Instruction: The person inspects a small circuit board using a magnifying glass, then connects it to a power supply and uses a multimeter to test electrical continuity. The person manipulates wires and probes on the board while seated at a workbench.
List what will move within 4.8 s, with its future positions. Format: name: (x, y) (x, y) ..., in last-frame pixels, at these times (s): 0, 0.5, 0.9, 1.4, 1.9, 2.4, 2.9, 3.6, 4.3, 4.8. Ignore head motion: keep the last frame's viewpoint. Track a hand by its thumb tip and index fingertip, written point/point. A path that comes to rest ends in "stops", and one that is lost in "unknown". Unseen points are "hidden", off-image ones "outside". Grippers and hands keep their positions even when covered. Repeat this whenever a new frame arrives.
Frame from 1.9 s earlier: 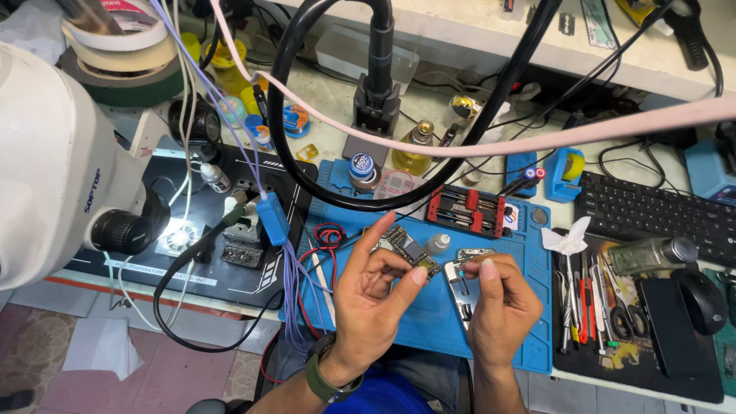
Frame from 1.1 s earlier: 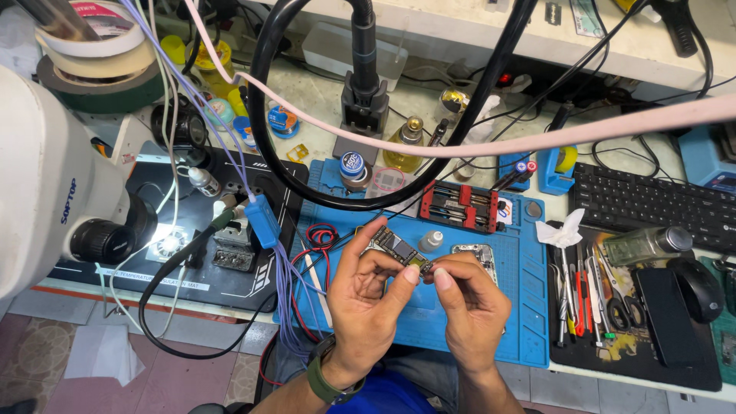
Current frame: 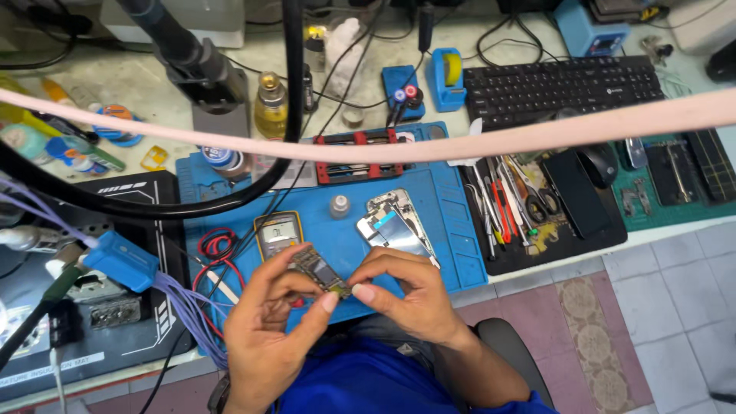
small phone circuit board: (321, 273) (297, 243) (256, 252) (256, 293) (290, 331) (301, 345) (306, 355) (311, 355) (314, 365) (317, 368)
thin metal tweezers: hidden hidden hidden (528, 184) (342, 289) (349, 293) (353, 301) (355, 299) (351, 310) (351, 312)
left hand: (332, 302)/(303, 242) (306, 267)/(273, 214) (266, 279)/(229, 222) (265, 326)/(217, 253) (290, 369)/(264, 286) (300, 381)/(280, 293) (305, 391)/(285, 302) (310, 392)/(293, 305) (314, 402)/(303, 316) (318, 401)/(310, 317)
right hand: (362, 290)/(359, 283) (482, 203)/(487, 198) (486, 199)/(495, 189) (538, 186)/(540, 181) (370, 279)/(328, 275) (371, 288)/(344, 287) (374, 298)/(347, 295) (379, 300)/(349, 296) (377, 321)/(345, 307) (385, 331)/(346, 308)

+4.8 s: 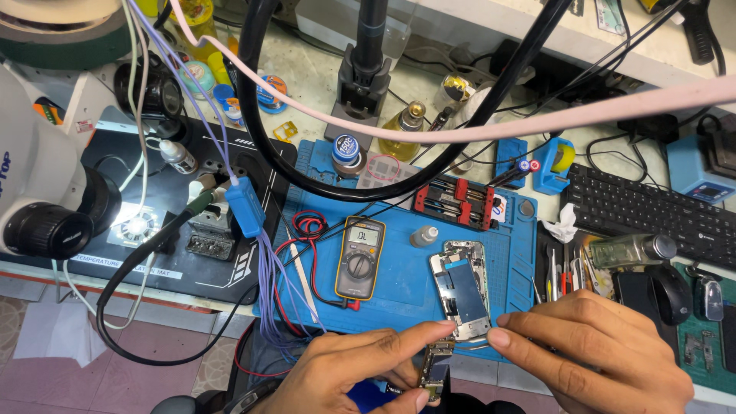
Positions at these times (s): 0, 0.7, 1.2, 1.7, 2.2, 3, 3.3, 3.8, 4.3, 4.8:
small phone circuit board: (436, 369) (438, 371) (434, 372) (427, 368) (425, 335) (424, 339) (423, 343) (425, 351) (421, 356) (421, 357)
thin metal tweezers: (490, 334) (492, 335) (492, 333) (486, 328) (482, 296) (484, 299) (484, 302) (486, 310) (483, 318) (484, 320)
left hand: (424, 400)/(446, 322) (423, 403)/(449, 325) (421, 406)/(448, 328) (414, 401)/(440, 324) (413, 364)/(434, 294) (412, 367)/(432, 295) (411, 376)/(432, 301) (411, 382)/(432, 306) (408, 390)/(429, 312) (406, 390)/(428, 312)
right hand: (512, 363)/(496, 328) (513, 360)/(496, 330) (520, 377)/(492, 329) (519, 371)/(487, 327) (511, 323)/(482, 291) (512, 322)/(481, 292) (506, 332)/(478, 300) (515, 357)/(483, 308) (516, 349)/(485, 316) (507, 353)/(483, 314)

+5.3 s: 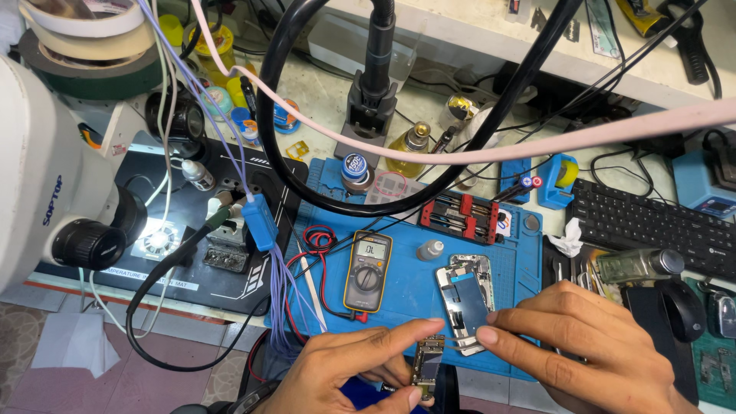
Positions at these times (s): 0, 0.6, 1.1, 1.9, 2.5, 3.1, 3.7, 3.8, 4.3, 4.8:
small phone circuit board: (428, 365) (431, 367) (432, 370) (433, 372) (431, 378) (432, 385) (432, 379) stops
thin metal tweezers: (485, 330) (489, 330) (490, 332) (490, 333) (490, 337) (493, 346) (492, 343) stops
left hand: (414, 397)/(432, 321) (418, 400)/(436, 325) (416, 404)/(440, 329) (417, 405)/(444, 333) (416, 410)/(443, 336) outside/(444, 342) outside/(439, 337) (419, 413)/(438, 334) (415, 409)/(433, 329) outside/(435, 334)
right hand: (496, 344)/(483, 328) (505, 348)/(485, 328) (514, 362)/(488, 327) (518, 368)/(489, 333) (509, 383)/(484, 337) (520, 398)/(493, 344) (516, 390)/(491, 342) (511, 387)/(488, 341) (505, 367)/(482, 337) (507, 385)/(487, 339)

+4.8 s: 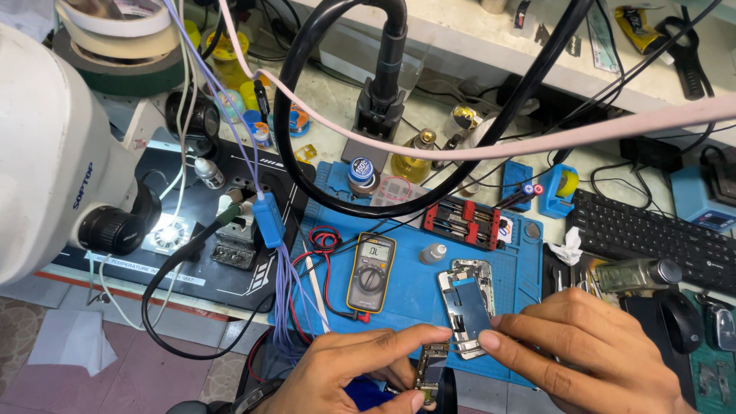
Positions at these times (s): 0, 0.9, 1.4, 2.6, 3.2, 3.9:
left hand: (420, 403)/(441, 326) (420, 407)/(444, 330) (421, 413)/(449, 339) (419, 408)/(445, 335) (421, 402)/(442, 330) (413, 402)/(433, 327)
right hand: (510, 374)/(491, 329) (510, 369)/(490, 334) (523, 363)/(488, 333) (522, 379)/(486, 333) (515, 384)/(486, 333) (505, 380)/(479, 336)

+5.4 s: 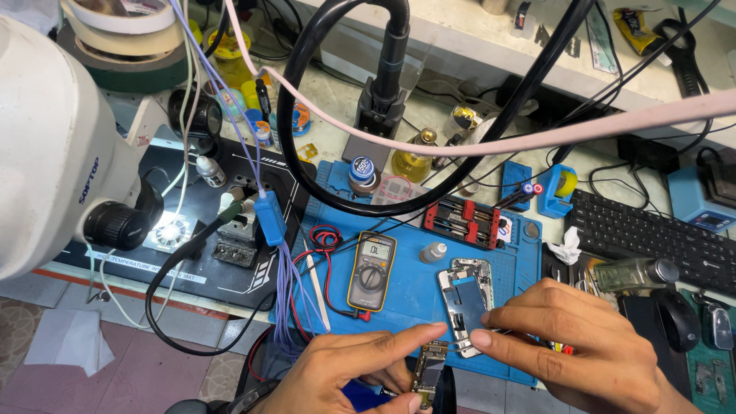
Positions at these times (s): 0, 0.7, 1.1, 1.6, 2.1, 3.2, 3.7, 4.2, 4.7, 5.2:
right hand: (500, 343)/(475, 329) (498, 354)/(475, 329) (494, 352)/(474, 330) (500, 359)/(475, 334) (497, 356)/(474, 332) (492, 370)/(474, 333) (482, 363)/(472, 337) (481, 363)/(471, 337) (485, 370)/(469, 340) (488, 370)/(471, 337)

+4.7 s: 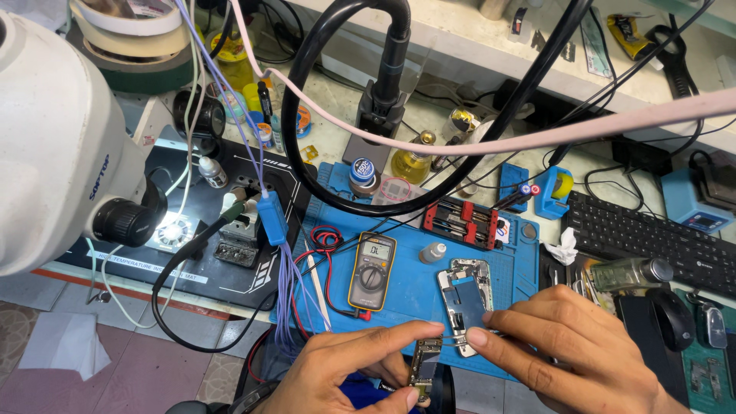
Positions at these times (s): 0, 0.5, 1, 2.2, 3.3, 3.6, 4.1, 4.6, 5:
small phone circuit board: (425, 365) (425, 366) (427, 369) (432, 377) stops
thin metal tweezers: (484, 330) (485, 331) (487, 334) (492, 338) (489, 342) stops
left hand: (413, 402)/(432, 324) (411, 401)/(431, 325) (414, 407)/(435, 329) (418, 413)/(442, 334) outside/(440, 338) outside/(441, 337) stops
right hand: (487, 361)/(473, 332) (491, 362)/(475, 329) (501, 374)/(480, 334) (510, 379)/(482, 338) (502, 388)/(477, 340) (497, 380)/(475, 337) (492, 366)/(484, 338) (494, 368)/(489, 341) (498, 373)/(484, 339)

